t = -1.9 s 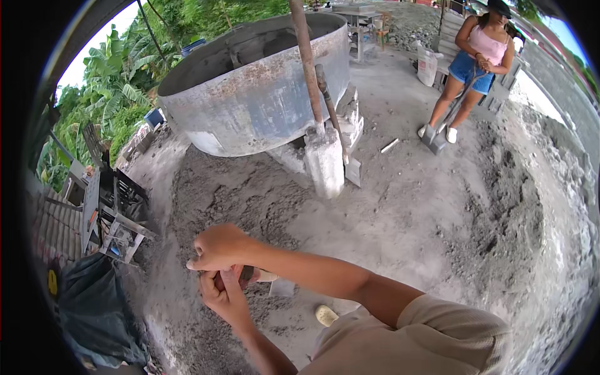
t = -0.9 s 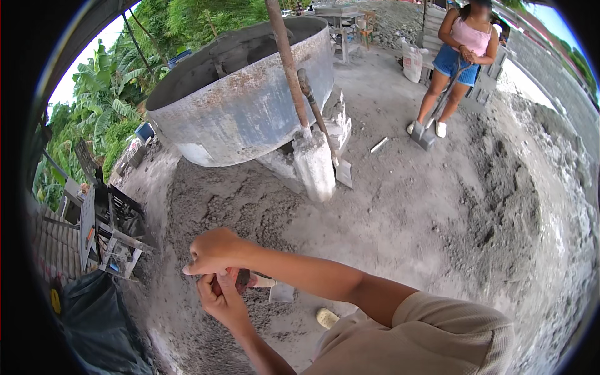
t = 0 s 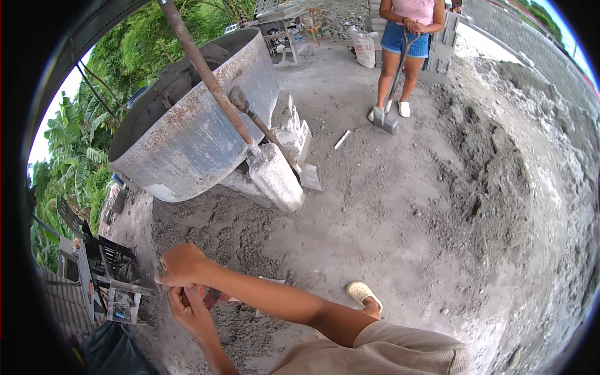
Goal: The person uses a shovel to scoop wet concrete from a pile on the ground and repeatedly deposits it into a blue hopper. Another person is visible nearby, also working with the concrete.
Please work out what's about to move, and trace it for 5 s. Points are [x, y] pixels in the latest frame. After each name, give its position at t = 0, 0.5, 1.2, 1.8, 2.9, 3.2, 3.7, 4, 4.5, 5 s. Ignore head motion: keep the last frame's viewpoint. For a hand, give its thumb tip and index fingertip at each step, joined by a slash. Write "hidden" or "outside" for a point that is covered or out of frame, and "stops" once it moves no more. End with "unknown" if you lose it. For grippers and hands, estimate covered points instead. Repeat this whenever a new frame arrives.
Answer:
shovel with wooden shaft and red D-handle: [220, 296] [220, 310] [197, 332] [203, 325] [195, 303] [196, 323] [193, 307] [178, 256] [173, 276] [193, 304]
left hand: [186, 285]/[185, 283] [183, 302]/[182, 299] [163, 322]/[166, 319] [170, 323]/[173, 323] [182, 285]/[179, 289] [180, 317]/[184, 318] [167, 317]/[181, 304] [156, 253]/[168, 251] [149, 280]/[158, 273] [170, 333]/[171, 325]
right hand: [164, 279]/[179, 272] [165, 300]/[180, 290] [154, 322]/[167, 313] [154, 320]/[167, 310] [158, 278]/[177, 272] [156, 314]/[170, 301] [168, 300]/[178, 287] [156, 240]/[170, 234] [156, 273]/[149, 262] [180, 316]/[163, 310]

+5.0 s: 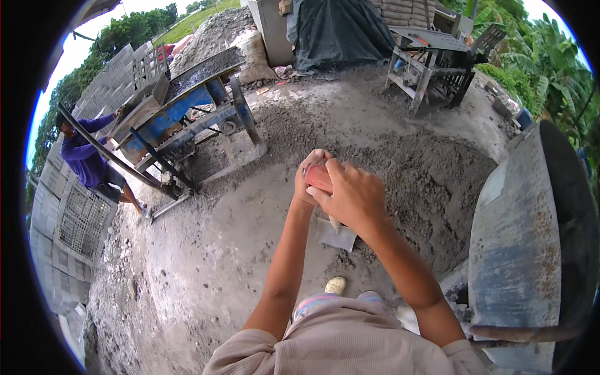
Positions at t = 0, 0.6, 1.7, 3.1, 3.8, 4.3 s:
shovel with wooden shaft and red D-handle: [330, 208] [367, 226] [364, 244] [338, 224] [241, 167] [244, 176]
left hand: [318, 153]/[326, 160] [358, 168]/[365, 175] [334, 175]/[341, 175] [332, 171]/[341, 173] [228, 294]/[229, 295] [234, 129]/[237, 124]
right hand: [318, 191]/[336, 169] [364, 216]/[386, 199] [357, 221]/[377, 207] [337, 197]/[359, 183] [239, 157]/[251, 144] [248, 120]/[257, 124]

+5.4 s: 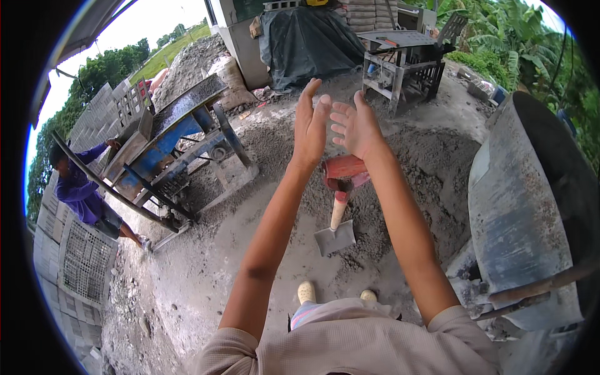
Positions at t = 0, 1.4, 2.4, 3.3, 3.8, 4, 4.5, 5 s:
shovel with wooden shaft and red D-handle: [340, 199] [359, 164] [359, 176] [350, 174] [356, 173] [356, 177] [356, 180] [350, 176]
left hand: [332, 104]/[332, 91] [356, 137]/[354, 142] [360, 155]/[354, 156] [358, 148]/[353, 148] [360, 149]/[354, 150] [360, 152]/[354, 154] [362, 157]/[356, 158] [362, 158]/[355, 158]
right hand: [362, 93]/[338, 103] [359, 85]/[347, 101] [349, 99]/[348, 111] [346, 101]/[344, 111] [348, 102]/[346, 113] [348, 104]/[345, 115] stops

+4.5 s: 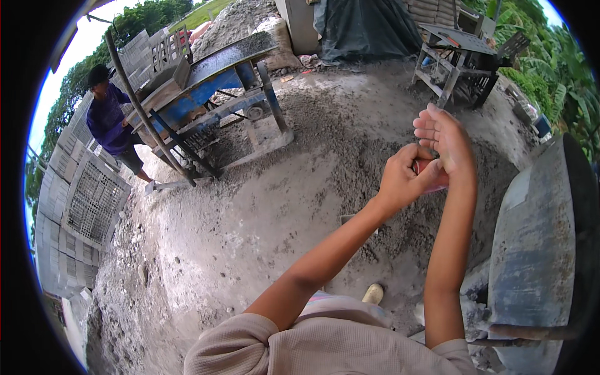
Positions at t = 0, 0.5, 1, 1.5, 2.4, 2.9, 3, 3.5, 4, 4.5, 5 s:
shovel with wooden shaft and red D-handle: [424, 187] [417, 181] [416, 178] [415, 175] [386, 195] [381, 197] [380, 197] [378, 200] [399, 188] [405, 185] [415, 182]

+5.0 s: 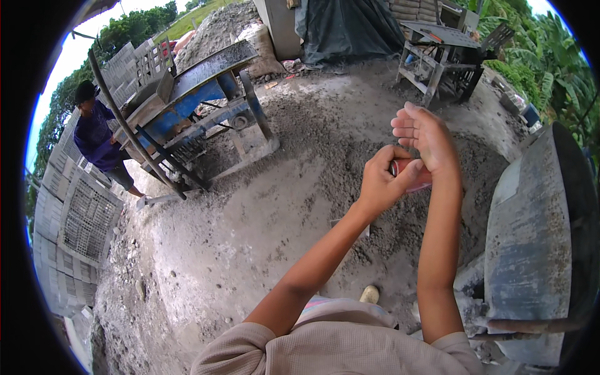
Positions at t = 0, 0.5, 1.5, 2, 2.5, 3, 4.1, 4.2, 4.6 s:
shovel with wooden shaft and red D-handle: [396, 187] [397, 192] [223, 158] [206, 124] [231, 94] [239, 92] stops
rusty metal hopper tray: [148, 103] [148, 103] [148, 103] [148, 103] [224, 42] [227, 42] [222, 47] stops
left hand: [418, 166]/[407, 160] [417, 167]/[406, 162] [182, 142]/[191, 154] [182, 124]/[189, 125] [207, 98]/[213, 99] [212, 92]/[219, 93] [213, 84]/[219, 87] stops
right hand: [410, 106]/[402, 116] [411, 105]/[403, 117] [383, 210]/[386, 214] [338, 143]/[338, 147] [261, 32]/[268, 33] [257, 36]/[259, 40] [248, 42]/[250, 43] stops

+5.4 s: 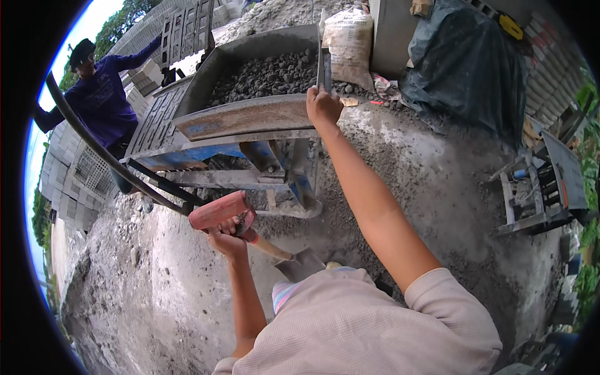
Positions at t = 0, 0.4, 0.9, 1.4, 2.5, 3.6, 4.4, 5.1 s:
shovel with wooden shaft and red D-handle: [255, 239] [255, 242] [257, 244] [230, 279] outside outside outside outside
rusty metal hopper tray: [255, 82] [256, 84] [257, 82] [255, 95] stops
left hand: [207, 219]/[219, 231] [208, 222]/[219, 235] [216, 220]/[224, 233] [238, 281]/[232, 256] outside outside [327, 361]/[322, 362] outside
right hand: [315, 89]/[322, 86] [318, 90]/[324, 89] [319, 86]/[333, 85] [218, 280]/[212, 266] outside outside outside outside

